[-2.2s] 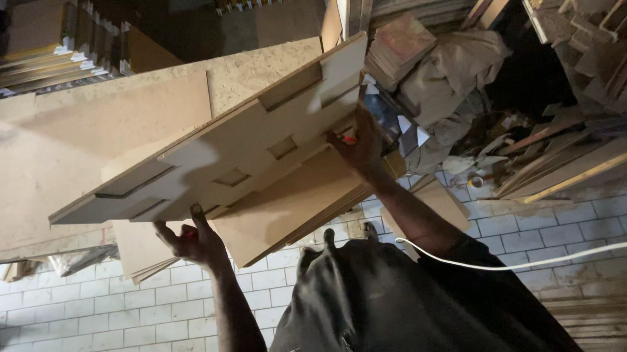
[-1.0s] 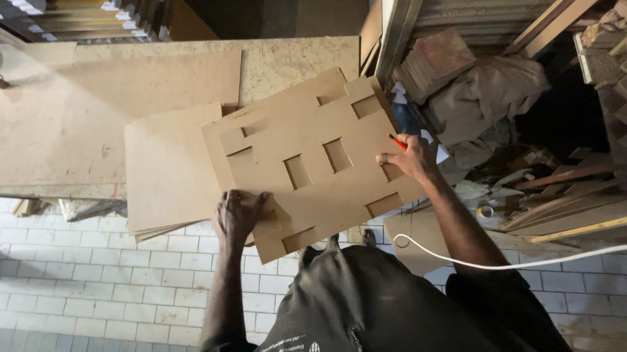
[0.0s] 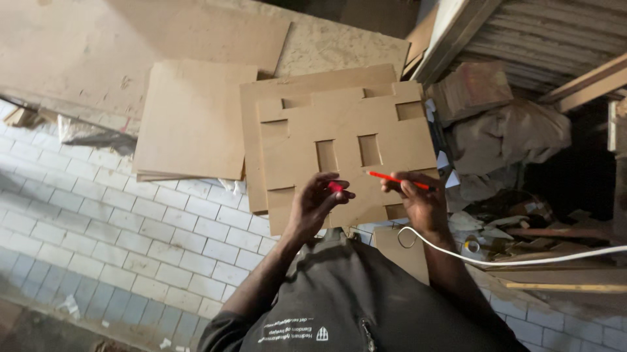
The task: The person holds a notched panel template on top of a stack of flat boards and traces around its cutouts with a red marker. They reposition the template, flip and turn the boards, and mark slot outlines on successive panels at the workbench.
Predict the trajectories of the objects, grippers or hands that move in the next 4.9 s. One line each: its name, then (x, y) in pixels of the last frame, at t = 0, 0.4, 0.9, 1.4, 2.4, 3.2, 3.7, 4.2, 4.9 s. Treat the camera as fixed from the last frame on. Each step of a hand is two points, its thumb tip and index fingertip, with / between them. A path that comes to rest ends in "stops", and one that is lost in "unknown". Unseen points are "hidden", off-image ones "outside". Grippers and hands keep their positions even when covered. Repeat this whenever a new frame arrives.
red pencil: (400, 181) (388, 199) (393, 165) (289, 103) (267, 86) (263, 87) (263, 105) (262, 101) (266, 182)
left hand: (336, 195)/(337, 181) (336, 191)/(336, 180) (337, 169)/(326, 174) (319, 155)/(306, 146) (312, 145)/(303, 140) (311, 144)/(303, 141) (310, 143)/(305, 140) (308, 146)/(302, 144) (302, 134)/(304, 132)
right hand: (407, 182)/(397, 175) (396, 202)/(386, 195) (391, 164)/(386, 165) (275, 96)/(273, 95) (251, 80)/(254, 81) (250, 85)/(254, 90) (253, 107)/(256, 108) (247, 103)/(257, 109) (265, 187)/(260, 182)

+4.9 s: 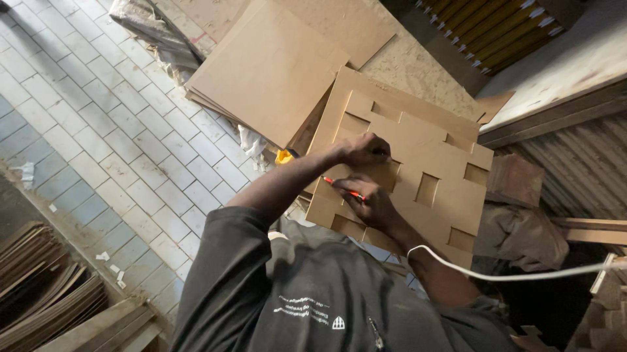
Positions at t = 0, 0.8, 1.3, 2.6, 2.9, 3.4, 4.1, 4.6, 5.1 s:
red pencil: (345, 190) (357, 190) (480, 227) (381, 250) (384, 243) (409, 179) (406, 194) (404, 285) (477, 222)
left hand: (391, 161)/(390, 158) (388, 162)/(387, 159) (383, 165)/(382, 161) (382, 178)/(381, 172) (386, 158)/(382, 159) (388, 153)/(384, 153) (390, 152)/(384, 153) (389, 167)/(391, 160) (395, 187)/(405, 177)
right hand: (342, 194)/(338, 186) (351, 188)/(352, 191) (483, 222)/(471, 222) (368, 245)/(369, 243) (376, 240)/(376, 241) (408, 176)/(404, 174) (403, 185)/(397, 190) (406, 284)/(404, 282) (482, 218)/(468, 216)

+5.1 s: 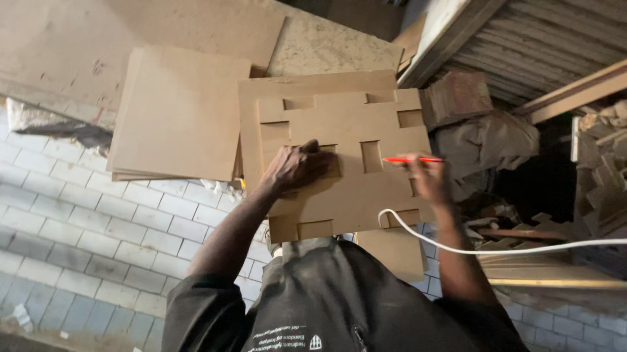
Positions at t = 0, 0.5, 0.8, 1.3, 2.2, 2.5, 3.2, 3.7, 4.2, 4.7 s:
red pencil: (411, 160) (396, 144) (394, 155) (391, 161) (403, 90) (416, 74) (451, 104) (443, 109) (465, 147) (474, 183)
left hand: (326, 167)/(331, 154) (330, 167)/(330, 150) (329, 166)/(328, 150) (330, 168)/(330, 151) (336, 165)/(339, 143) (340, 165)/(340, 143) (348, 162)/(352, 141) (349, 165)/(352, 144) (345, 166)/(349, 145) (348, 170)/(351, 147)
right hand: (413, 156)/(403, 159) (390, 142)/(388, 145) (387, 151)/(388, 156) (387, 160)/(387, 165) (397, 77)/(392, 90) (405, 58)/(411, 72) (451, 94)/(436, 102) (437, 104)/(429, 110) (463, 143)/(458, 151) (469, 177)/(464, 181)

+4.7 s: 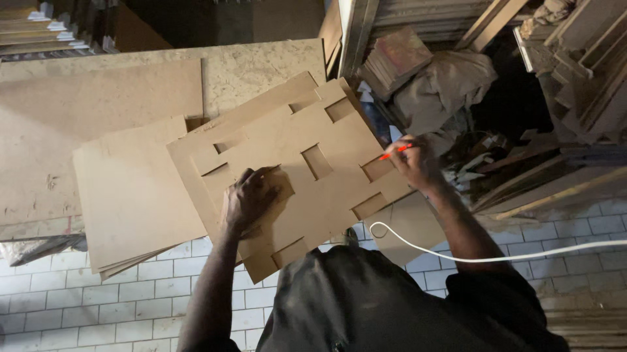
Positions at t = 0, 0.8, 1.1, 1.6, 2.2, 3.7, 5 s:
notched panel template: (299, 175) (299, 175) (299, 175) (299, 175) (299, 175) (316, 166) (297, 177)
red pencil: (396, 152) (367, 214) (392, 204) (379, 216) (366, 199) (357, 172) (411, 136)
plain brown board: (269, 171) (269, 171) (269, 171) (269, 171) (269, 171) (305, 183) (289, 174)
left hand: (279, 189)/(273, 168) (274, 192)/(267, 173) (274, 192)/(267, 172) (273, 194)/(267, 175) (279, 237)/(273, 234) (246, 262)/(260, 259) (210, 252)/(218, 252)
right hand: (388, 149)/(389, 153) (364, 218)/(361, 214) (381, 202)/(388, 202) (368, 219)/(374, 222) (366, 227)/(355, 184) (371, 207)/(340, 173) (381, 157)/(393, 134)

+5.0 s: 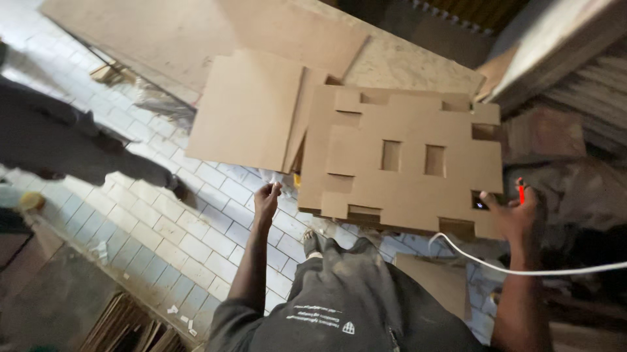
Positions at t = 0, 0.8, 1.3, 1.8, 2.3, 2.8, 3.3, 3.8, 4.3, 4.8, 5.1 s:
red pencil: (521, 193) (432, 202) (374, 249) hidden hidden hidden hidden (418, 265) hidden hidden hidden
small black corded device: (480, 201) (480, 201) (487, 197) (510, 214) (432, 310) hidden hidden hidden hidden hidden hidden
left hand: (281, 171)/(284, 175) (376, 214)/(377, 204) (369, 209)/(367, 228) (367, 241)/(354, 256) (369, 244)/(363, 249) (383, 258)/(389, 257) (415, 276)/(421, 277) (427, 277)/(432, 286) (430, 280)/(441, 290) (421, 280)/(436, 292) (416, 285)/(440, 293)
right hand: (476, 192)/(503, 180) (425, 207)/(426, 188) (488, 194)/(512, 170) (500, 214)/(500, 197) (420, 288)/(416, 284) (408, 301)/(404, 298) (410, 282)/(406, 279) (415, 287)/(410, 285) (410, 278)/(405, 277) (410, 279)/(404, 277) (412, 284)/(406, 283)

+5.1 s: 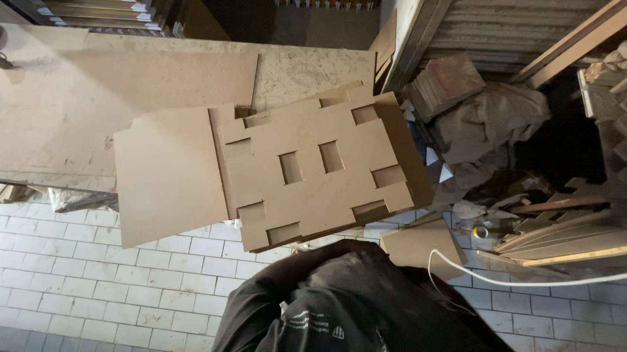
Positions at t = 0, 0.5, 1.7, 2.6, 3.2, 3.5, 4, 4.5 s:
red pencil: hidden hidden hidden hidden hidden (276, 226) (407, 163) (390, 146)
left hand: (389, 268)/(413, 264) (397, 269)/(414, 267) (376, 251)/(380, 249) (292, 266)/(293, 277) (157, 231)/(168, 233) (279, 223)/(275, 204) (214, 198)/(207, 197) (249, 190)/(241, 189)
right hand: (388, 266)/(384, 266) (391, 267)/(385, 268) (400, 276)/(395, 274) (401, 282)/(398, 276) (420, 203)/(422, 197) (289, 243)/(287, 210) (386, 172)/(397, 163) (385, 158)/(397, 147)

